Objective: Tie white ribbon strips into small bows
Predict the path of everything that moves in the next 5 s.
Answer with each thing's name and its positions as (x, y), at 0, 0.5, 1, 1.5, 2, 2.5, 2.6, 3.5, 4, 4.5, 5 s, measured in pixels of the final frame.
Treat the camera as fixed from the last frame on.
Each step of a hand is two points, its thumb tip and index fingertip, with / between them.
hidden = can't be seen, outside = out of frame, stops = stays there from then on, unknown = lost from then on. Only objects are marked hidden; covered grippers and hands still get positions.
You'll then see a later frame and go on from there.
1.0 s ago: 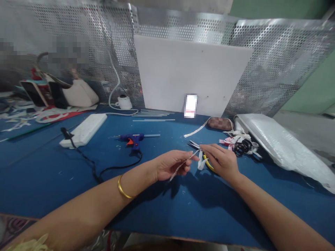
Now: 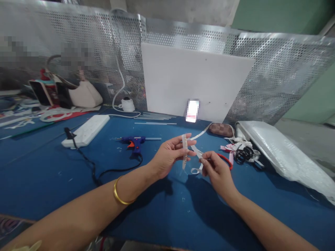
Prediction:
white ribbon strip: (188, 149) (188, 149) (196, 168) (197, 172) (201, 171) (200, 170) (198, 163) (189, 147) (191, 151) (196, 163) (197, 174)
left hand: (191, 150)/(192, 135) (190, 151)/(189, 130) (190, 167)/(201, 152) (193, 175)/(207, 164) (191, 189)/(211, 190) (199, 186)/(213, 165) (199, 179)/(210, 157) (192, 156)/(194, 132) (192, 161)/(197, 137) (193, 170)/(201, 147) (196, 184)/(209, 172)
right hand: (203, 161)/(202, 162) (199, 166)/(195, 162) (200, 168)/(194, 164) (204, 167)/(202, 168) (212, 153)/(212, 158) (208, 158)/(203, 156) (207, 159)/(201, 158) (200, 171)/(195, 171) (201, 172)/(196, 168) (204, 172)/(197, 167) (203, 166)/(200, 167)

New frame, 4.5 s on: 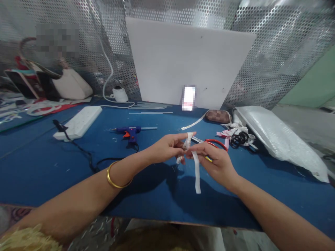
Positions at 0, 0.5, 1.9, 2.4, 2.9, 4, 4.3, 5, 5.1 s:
white ribbon strip: (190, 148) (192, 158) (192, 157) (192, 158) (192, 158) (192, 152) (194, 156) (190, 143) (190, 143)
left hand: (188, 155)/(196, 133) (191, 167)/(204, 156) (199, 151)/(204, 158) (198, 149)/(204, 150) (197, 148)/(207, 151) (196, 151)/(202, 139) (198, 156)/(204, 142) (194, 146)/(197, 132) (194, 148)/(197, 133)
right hand: (198, 156)/(190, 151) (197, 151)/(194, 152) (194, 154)/(195, 151) (193, 151)/(195, 151) (195, 152)/(191, 149) (197, 151)/(194, 152) (192, 156)/(192, 156) (199, 144)/(198, 143) (197, 148)/(194, 144)

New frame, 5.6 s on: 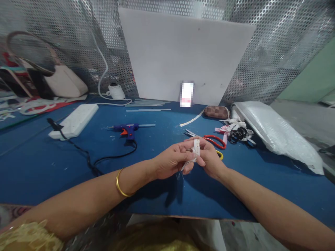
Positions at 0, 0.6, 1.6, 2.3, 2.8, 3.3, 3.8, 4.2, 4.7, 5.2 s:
white ribbon strip: (196, 149) (194, 148) (191, 143) (188, 146) (186, 152) (185, 150) (192, 147) (194, 151) (192, 151) (192, 154)
left hand: (198, 155)/(205, 141) (196, 157)/(202, 136) (192, 156)/(198, 132) (184, 154)/(196, 138) (189, 156)/(199, 143) (189, 154)/(198, 133) (194, 154)/(199, 137) (198, 159)/(203, 142) (196, 159)/(203, 143) (194, 151)/(204, 143)
right hand: (190, 152)/(189, 141) (194, 144)/(191, 144) (199, 140)/(196, 140) (194, 147)/(192, 145) (192, 150)/(186, 151) (191, 145)/(195, 146) (191, 146)/(194, 142) (192, 150)/(192, 148) stops

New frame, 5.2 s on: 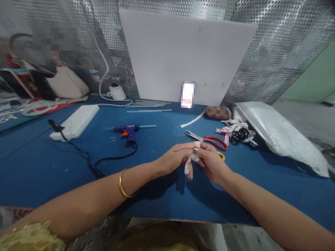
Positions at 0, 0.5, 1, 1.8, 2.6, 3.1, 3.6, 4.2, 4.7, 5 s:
white ribbon strip: (193, 156) (194, 153) (192, 146) (193, 146) (188, 144) (187, 147) (191, 146) (194, 142) stops
left hand: (195, 153)/(206, 145) (199, 157)/(207, 144) (196, 153)/(201, 136) (196, 151)/(201, 135) (193, 145)/(194, 133) (194, 149)/(198, 142) (185, 132)/(198, 135) (187, 133)/(198, 132) (192, 141)/(194, 134) (192, 141)/(193, 132)
right hand: (192, 152)/(193, 152) (192, 149)/(193, 150) (197, 145)/(193, 145) (197, 141)/(198, 145) (207, 135)/(203, 145) (195, 148)/(191, 151) (193, 155)/(186, 154) (204, 136)/(207, 141) (201, 139)/(203, 144) (199, 140)/(202, 145)

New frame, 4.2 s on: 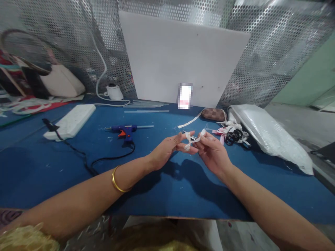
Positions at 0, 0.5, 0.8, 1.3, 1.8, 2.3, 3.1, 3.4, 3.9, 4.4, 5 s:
left hand: (184, 134)/(195, 133) (189, 141)/(191, 134) (189, 141)/(190, 133) (187, 139)/(191, 146) (187, 138)/(191, 146) (187, 140)/(190, 138) (185, 137)/(187, 143) (186, 139)/(188, 144) (186, 139)/(187, 145) (186, 141)/(190, 144) (189, 149)/(193, 142)
right hand: (201, 136)/(203, 141) (197, 139)/(199, 144) (196, 140)/(198, 145) (197, 139)/(199, 144) (195, 139)/(198, 145) (194, 138)/(196, 143) (193, 141)/(191, 142) (191, 140)/(192, 140) (189, 145)/(188, 145) stops

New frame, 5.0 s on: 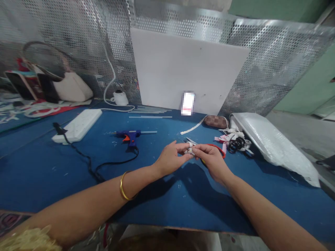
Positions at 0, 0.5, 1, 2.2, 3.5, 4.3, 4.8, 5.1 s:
white ribbon strip: (190, 149) (190, 149) (190, 150) (189, 156) (189, 148) (188, 150) (186, 151) (185, 150)
left hand: (192, 156)/(196, 149) (191, 155)/(194, 150) (187, 152)/(197, 149) (187, 155)/(199, 148) (187, 137)/(197, 143) (192, 145)/(196, 146) (188, 144)/(195, 148) (188, 143)/(194, 148)
right hand: (193, 150)/(191, 154) (194, 150)/(193, 153) (193, 151)/(189, 152) (194, 154)/(189, 155) (196, 152)/(195, 154) (196, 155)/(193, 159) (193, 162)/(189, 166) (192, 161)/(188, 164)

